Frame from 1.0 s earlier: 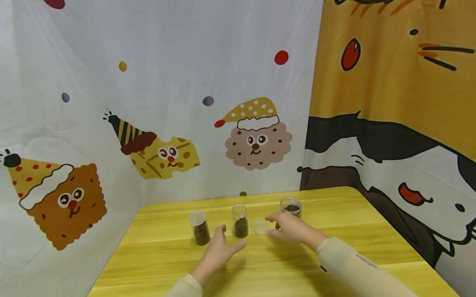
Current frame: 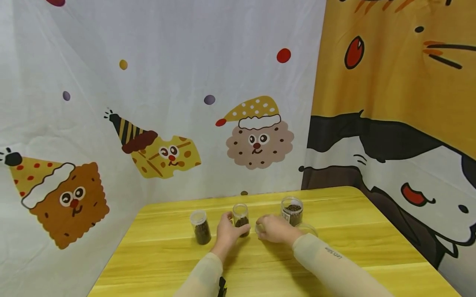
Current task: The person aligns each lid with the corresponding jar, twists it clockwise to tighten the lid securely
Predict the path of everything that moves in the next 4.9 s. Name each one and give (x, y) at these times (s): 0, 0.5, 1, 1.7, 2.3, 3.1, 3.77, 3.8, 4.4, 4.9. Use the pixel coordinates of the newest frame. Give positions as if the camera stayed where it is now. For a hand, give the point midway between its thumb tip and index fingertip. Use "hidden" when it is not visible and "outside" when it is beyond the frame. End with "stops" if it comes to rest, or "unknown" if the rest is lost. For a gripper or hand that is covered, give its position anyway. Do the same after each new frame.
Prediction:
slim clear jar half full of dark grains: (241, 219) (241, 219) (242, 221) (238, 243) (245, 245) (247, 245) stops
small translucent lid: (260, 228) (259, 229) (260, 229) (274, 234) (257, 234) (261, 236) stops
left hand: (241, 220) (248, 223) (248, 224) (243, 247) (249, 246) (250, 248) (254, 251) stops
right hand: (259, 232) (259, 232) (260, 231) (272, 233) (256, 234) (257, 236) (259, 241) stops

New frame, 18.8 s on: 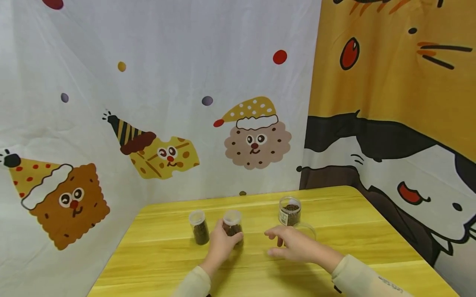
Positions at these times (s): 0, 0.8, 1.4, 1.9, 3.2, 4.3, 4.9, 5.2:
wide clear jar with white label: (290, 212) (290, 212) (290, 212) (290, 212) (289, 211) (280, 229) (276, 236) (265, 243)
wide clear lid: (306, 232) (306, 232) (306, 232) (306, 232) (304, 231) (302, 231) (300, 233) (291, 225)
left hand: (238, 229) (235, 223) (254, 241) (282, 215) (290, 210) (282, 230) (281, 237) (271, 241)
right hand: (267, 245) (273, 248) (299, 245) (308, 234) (299, 234) (298, 235) (295, 236) (282, 227)

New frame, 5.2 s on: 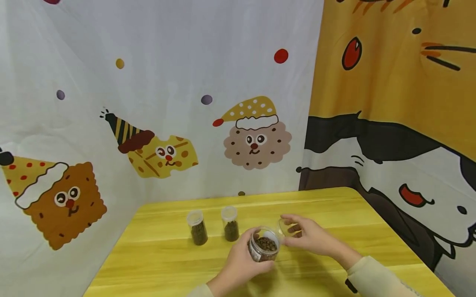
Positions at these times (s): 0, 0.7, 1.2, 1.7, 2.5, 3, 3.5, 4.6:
wide clear jar with white label: (264, 246) (244, 249) (244, 247) (243, 247) (246, 247) stops
wide clear lid: (291, 228) (254, 241) (257, 238) (256, 239) (260, 240) stops
left hand: (270, 244) (247, 250) (248, 248) (249, 247) (253, 250) stops
right hand: (281, 229) (250, 240) (251, 237) (249, 239) (252, 241) stops

